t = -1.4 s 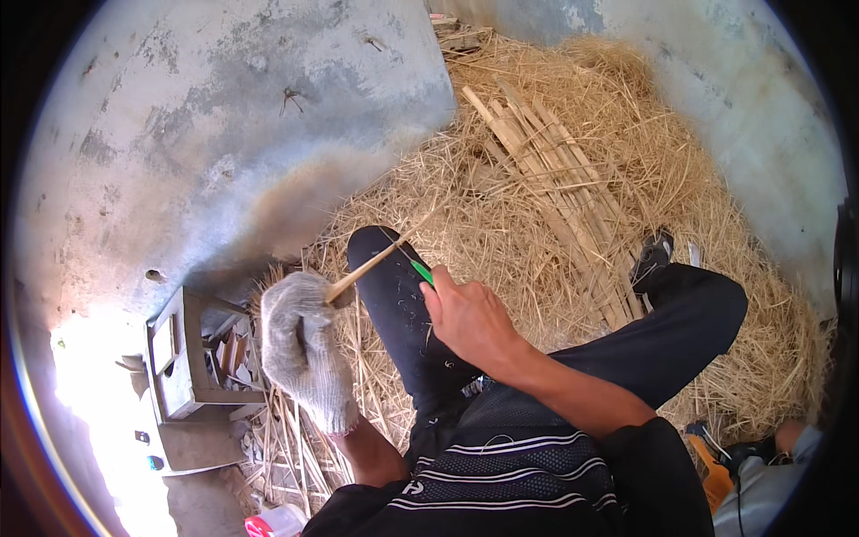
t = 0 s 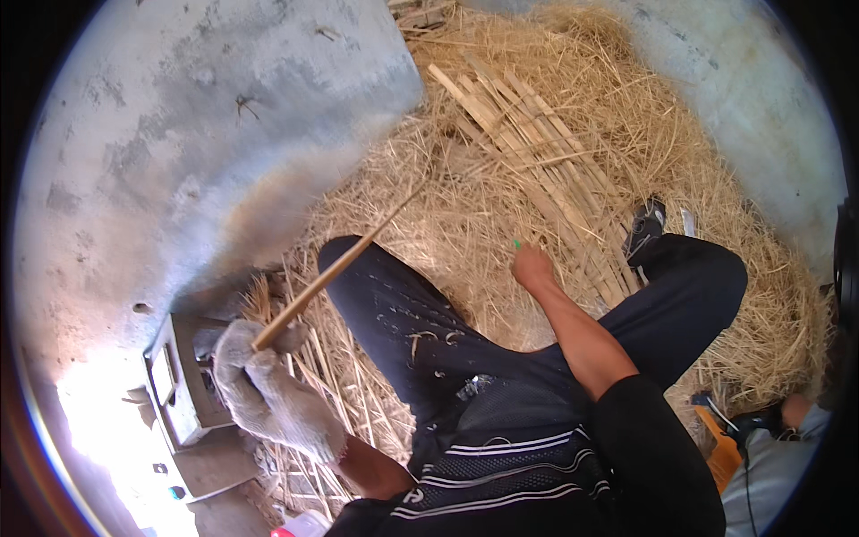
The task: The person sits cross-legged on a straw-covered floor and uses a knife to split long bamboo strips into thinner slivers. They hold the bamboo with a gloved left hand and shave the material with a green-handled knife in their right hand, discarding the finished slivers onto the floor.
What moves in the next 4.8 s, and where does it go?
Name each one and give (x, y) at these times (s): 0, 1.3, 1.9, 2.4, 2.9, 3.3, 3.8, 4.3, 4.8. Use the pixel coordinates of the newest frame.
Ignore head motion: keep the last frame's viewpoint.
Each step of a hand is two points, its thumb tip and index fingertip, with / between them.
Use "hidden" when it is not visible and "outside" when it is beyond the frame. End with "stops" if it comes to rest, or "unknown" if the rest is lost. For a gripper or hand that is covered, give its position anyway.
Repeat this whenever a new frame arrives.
long bamboo strip: (352, 255) (345, 261) (339, 261) (495, 297) (465, 301) (317, 300) (335, 288) (352, 288) (349, 283)
green-handled knife: (518, 246) (414, 244) (388, 240) (481, 217) (457, 219) (419, 203) (349, 334) (390, 274) (421, 263)
left hand: (249, 352)/(237, 327) (261, 348)/(252, 335) (248, 354)/(244, 341) (370, 313)/(370, 310) (495, 437)/(488, 387) (234, 382)/(201, 368) (280, 346)/(261, 338) (299, 347)/(288, 348) (277, 347)/(271, 350)
right hand: (512, 255)/(516, 253) (436, 271)/(440, 257) (398, 254)/(406, 245) (479, 229)/(490, 232) (436, 235)/(441, 243) (414, 223)/(417, 235) (362, 355)/(379, 340) (391, 295)/(406, 292) (421, 292)/(426, 282)

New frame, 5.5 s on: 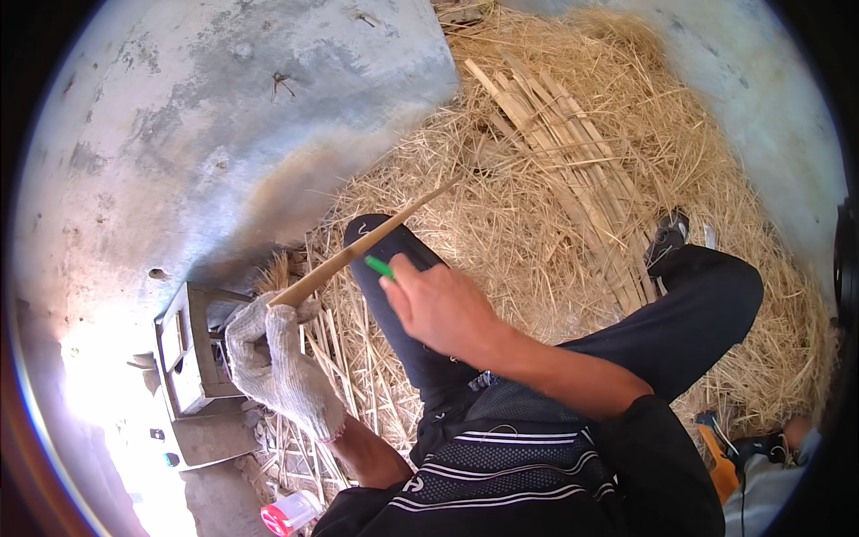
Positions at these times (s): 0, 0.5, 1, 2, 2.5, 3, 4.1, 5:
long bamboo strip: (360, 246) (367, 242) (362, 268) (353, 249) (358, 257) (366, 240) (370, 246) (390, 255)
green-handled knife: (380, 267) (391, 263) (423, 238) (375, 290) (368, 294) (409, 249) (409, 245) (454, 217)
left hand: (277, 308)/(273, 305) (285, 310)/(276, 307) (301, 311)/(290, 310) (293, 316)/(283, 314) (293, 317)/(282, 315) (283, 313)/(276, 313) (278, 315)/(276, 312) (314, 312)/(307, 314)
right hand: (389, 284)/(408, 280) (394, 281)/(408, 274) (430, 254)/(441, 249) (387, 306)/(404, 301) (397, 297)/(413, 294) (405, 270)/(420, 267) (418, 254)/(431, 249) (459, 220)/(464, 226)

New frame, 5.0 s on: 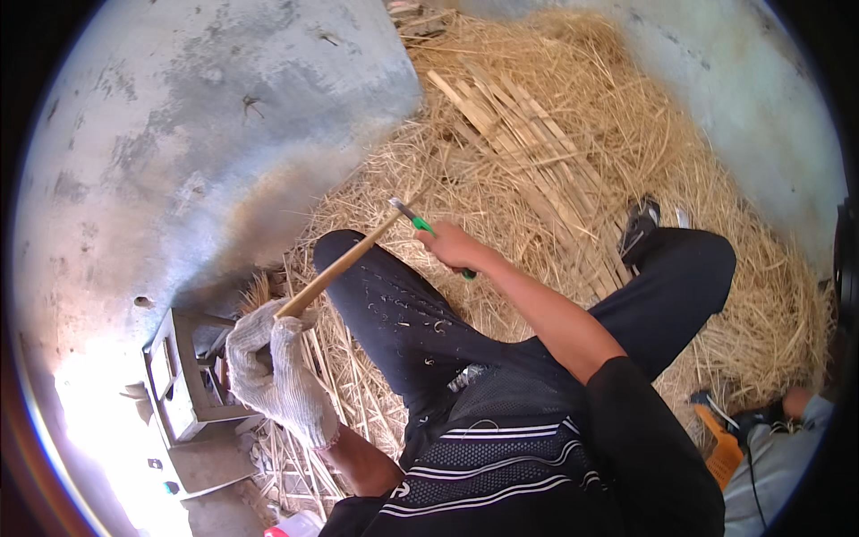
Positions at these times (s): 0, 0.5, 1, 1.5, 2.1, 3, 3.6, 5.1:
long bamboo strip: (349, 258) (355, 255) (353, 257) (365, 248) (351, 246) (338, 254) (343, 249) (355, 251)
green-handled knife: (423, 226) (381, 252) (389, 250) (424, 232) (409, 226) (347, 286) (402, 243) (406, 238)
left hand: (290, 320)/(284, 323) (284, 326)/(271, 322) (283, 323)/(269, 319) (290, 315)/(278, 313) (278, 312)/(267, 309) (277, 313)/(269, 315) (286, 308)/(278, 314) (282, 323)/(278, 326)
right hand: (428, 229)/(433, 234) (381, 271)/(391, 257) (398, 267)/(409, 258) (417, 241)/(425, 241) (404, 230)/(414, 238) (355, 300)/(367, 291) (408, 256)/(417, 250) (414, 249)/(422, 242)

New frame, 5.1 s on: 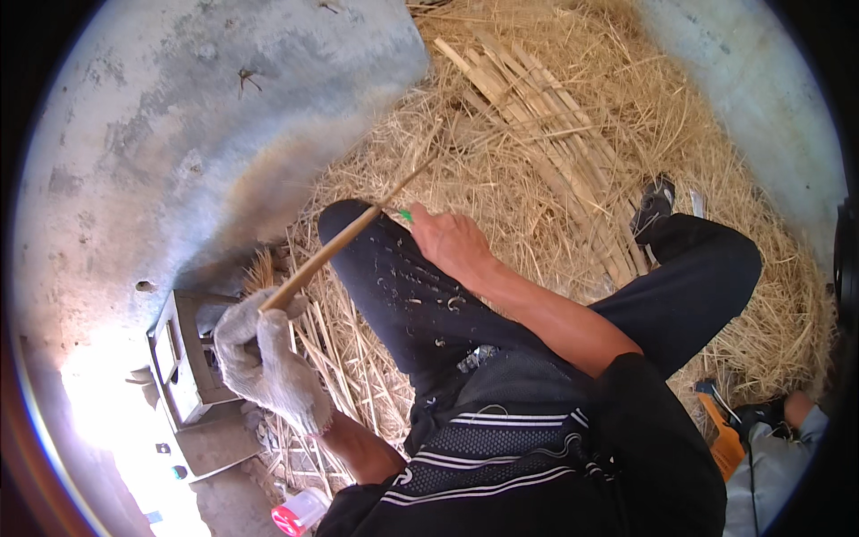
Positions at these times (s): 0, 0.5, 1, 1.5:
green-handled knife: (405, 215) (429, 205) (412, 218) (356, 269)
left hand: (272, 314)/(268, 317) (306, 320)/(293, 323) (268, 308)/(260, 312) (288, 322)/(273, 312)
right hand: (415, 226)/(423, 218) (436, 214)/(443, 209) (411, 226)/(424, 223) (371, 277)/(387, 271)

